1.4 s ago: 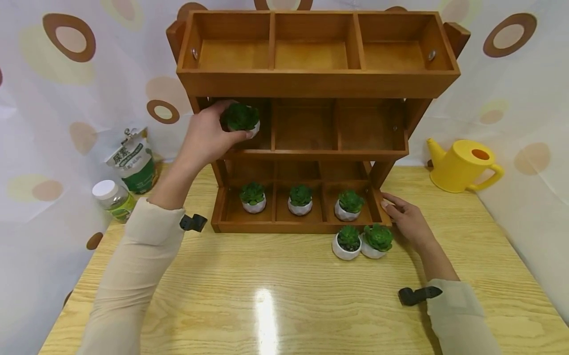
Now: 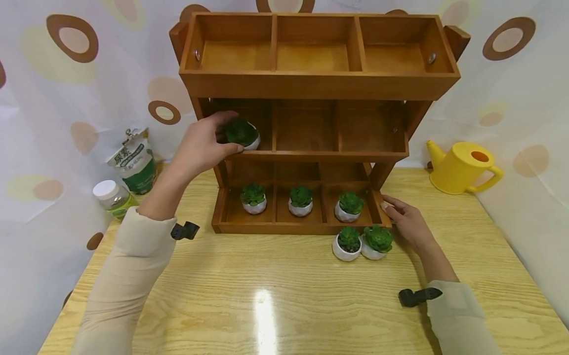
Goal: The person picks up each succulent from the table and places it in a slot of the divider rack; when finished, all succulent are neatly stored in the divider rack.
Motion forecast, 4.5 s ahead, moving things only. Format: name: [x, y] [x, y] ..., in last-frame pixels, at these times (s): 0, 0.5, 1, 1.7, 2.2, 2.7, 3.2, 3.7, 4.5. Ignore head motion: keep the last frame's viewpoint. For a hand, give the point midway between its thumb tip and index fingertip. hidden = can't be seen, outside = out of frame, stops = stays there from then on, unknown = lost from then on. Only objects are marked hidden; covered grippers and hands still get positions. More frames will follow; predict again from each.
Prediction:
small spiky succulent in white pot: [347, 244] [347, 244] [347, 244] [347, 244] [347, 244] [347, 244] [350, 246] [350, 247] [341, 217]
left hand: [249, 133] [259, 141] [288, 172] [318, 219] [336, 236] [345, 238] [355, 242] [356, 244] [346, 215]

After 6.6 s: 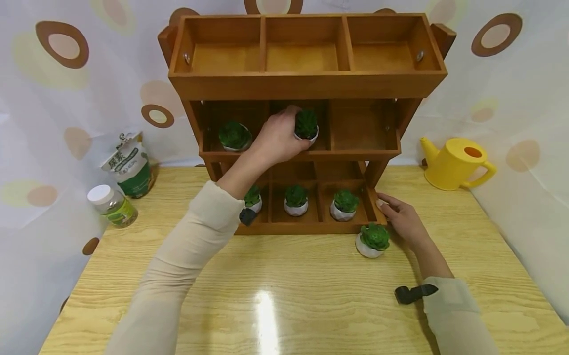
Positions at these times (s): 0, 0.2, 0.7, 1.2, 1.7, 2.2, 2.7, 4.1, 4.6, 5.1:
leafy rosette succulent in white pot: [373, 241] [373, 241] [373, 241] [373, 241] [373, 241] [373, 241] [373, 241] [379, 244] [377, 243] [375, 212]
left hand: [313, 130] [312, 130] [309, 133] [310, 134] [355, 178] [362, 226] [365, 232] [379, 240] [381, 241] [377, 210]

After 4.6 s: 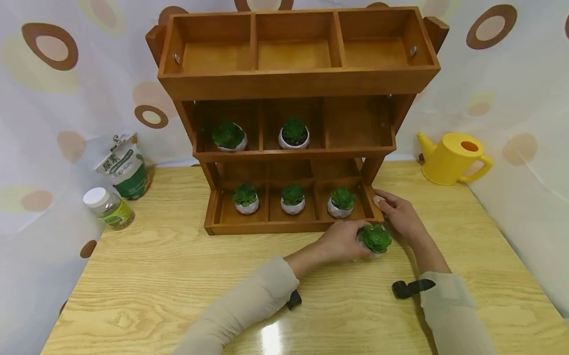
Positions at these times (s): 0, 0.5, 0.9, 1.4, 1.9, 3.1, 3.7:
leafy rosette succulent in white pot: [374, 240] [371, 209] [365, 167] [360, 139] [362, 123] [369, 129] [366, 131]
left hand: [378, 237] [373, 207] [367, 168] [363, 142] [364, 125] [369, 131] [361, 134]

